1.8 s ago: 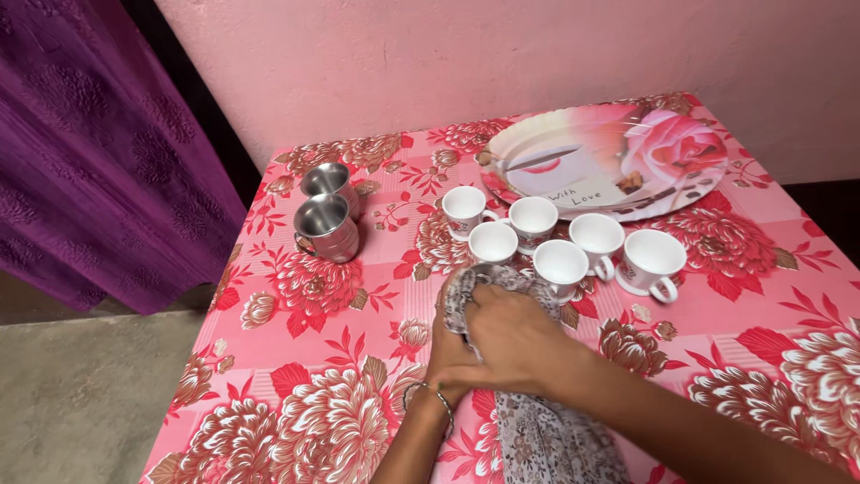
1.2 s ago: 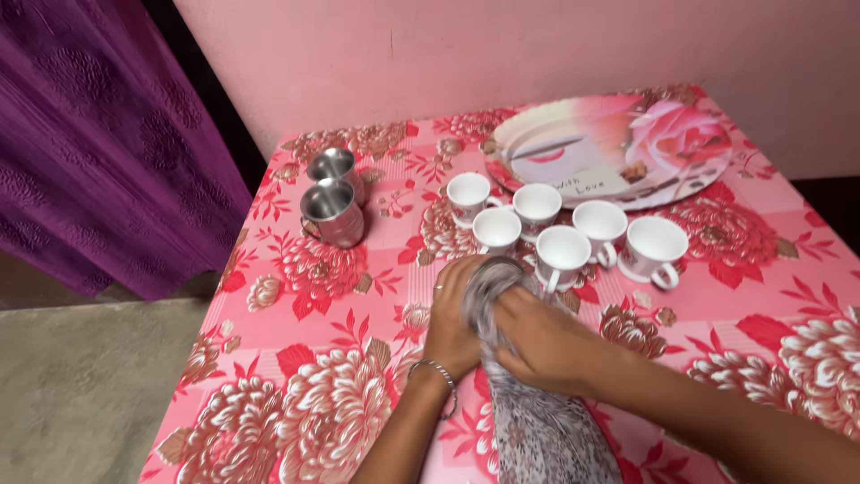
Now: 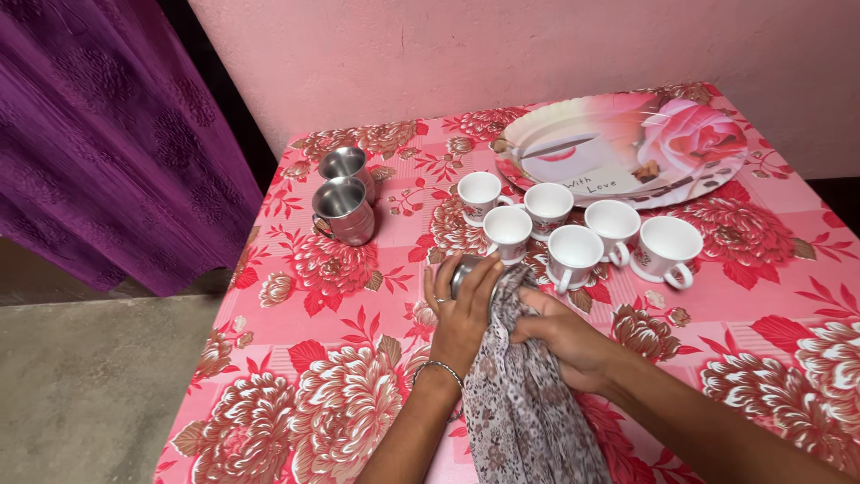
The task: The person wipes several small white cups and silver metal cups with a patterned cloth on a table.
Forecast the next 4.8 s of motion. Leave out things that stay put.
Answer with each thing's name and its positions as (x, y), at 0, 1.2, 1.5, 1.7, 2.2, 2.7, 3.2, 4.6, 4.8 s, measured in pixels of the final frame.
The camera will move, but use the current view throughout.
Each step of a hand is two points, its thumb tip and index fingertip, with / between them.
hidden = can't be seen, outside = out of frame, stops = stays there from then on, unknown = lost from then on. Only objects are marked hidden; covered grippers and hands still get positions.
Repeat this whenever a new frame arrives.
grey floral patterned cloth: (521, 390) (556, 367) (512, 382) (507, 375) (511, 406) (574, 373) (529, 379) (493, 374) (467, 374)
silver metal cup: (478, 281) (492, 297) (480, 311) (481, 305) (491, 282) (484, 297) (480, 315) (453, 300) (441, 291)
left hand: (486, 301)/(495, 261) (517, 320)/(480, 265) (499, 312)/(491, 279) (483, 312)/(478, 269) (492, 304)/(476, 269) (514, 326)/(476, 265) (508, 320)/(492, 283) (431, 269)/(463, 267) (413, 274)/(451, 264)
right hand: (514, 349)/(488, 322) (569, 310)/(557, 275) (486, 273)/(517, 233) (503, 255)/(515, 236) (487, 362)/(459, 337) (580, 292)/(557, 271) (488, 293)/(455, 269) (462, 265)/(487, 233) (464, 294)/(500, 274)

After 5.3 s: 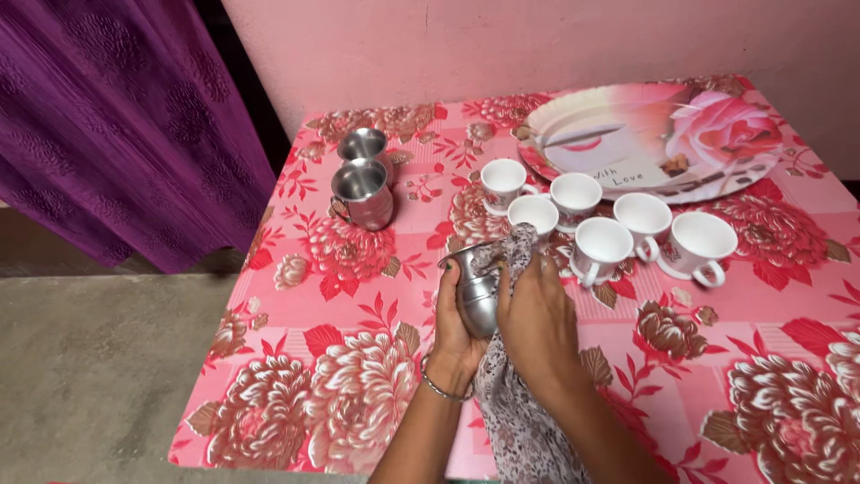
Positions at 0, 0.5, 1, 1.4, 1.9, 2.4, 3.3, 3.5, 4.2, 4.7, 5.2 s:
grey floral patterned cloth: (505, 383) (489, 393) (534, 396) (524, 361) (527, 347) (528, 373) (530, 391) (552, 377) (542, 336) (503, 383) (486, 401)
silver metal cup: (478, 286) (470, 278) (466, 209) (486, 111) (501, 140) (489, 146) stops
silver metal cup: (364, 194) (364, 194) (364, 194) (364, 194) (364, 194) (364, 194) (447, 241) (488, 286) (489, 302) (487, 287) (478, 280)
left hand: (447, 266)/(479, 256) (437, 268)/(478, 261) (487, 229)/(447, 191) (505, 126)/(482, 131) (514, 155)/(497, 141) (472, 172)/(443, 132) (441, 238)/(429, 237) (476, 265)/(477, 270) (430, 257)/(458, 283) (440, 260)/(459, 295) (432, 268)/(465, 294)
right hand: (505, 271)/(529, 263) (515, 358)/(523, 354) (522, 352)/(547, 355) (520, 349)/(532, 334) (521, 347)/(521, 325) (520, 350)/(542, 339) (530, 341)/(542, 347) (563, 330)/(569, 306) (540, 265)/(535, 226) (483, 338)/(478, 292) (463, 344)/(469, 297)

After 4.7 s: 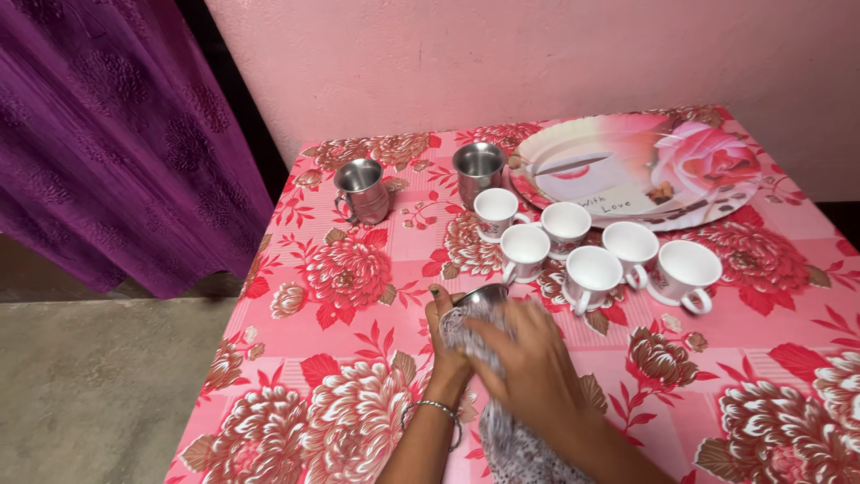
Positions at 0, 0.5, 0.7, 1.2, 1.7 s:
grey floral patterned cloth: (500, 410) (484, 430) (492, 416) (489, 424) (531, 419)
silver metal cup: (484, 307) (474, 300) (476, 304) (480, 314) (484, 324)
left hand: (435, 281)/(455, 315) (427, 289)/(461, 315) (426, 287)/(467, 305) (429, 291)/(463, 323) (416, 289)/(460, 307)
right hand: (480, 363)/(473, 317) (459, 370)/(465, 322) (476, 333)/(468, 307) (478, 336)/(481, 290) (505, 291)/(488, 280)

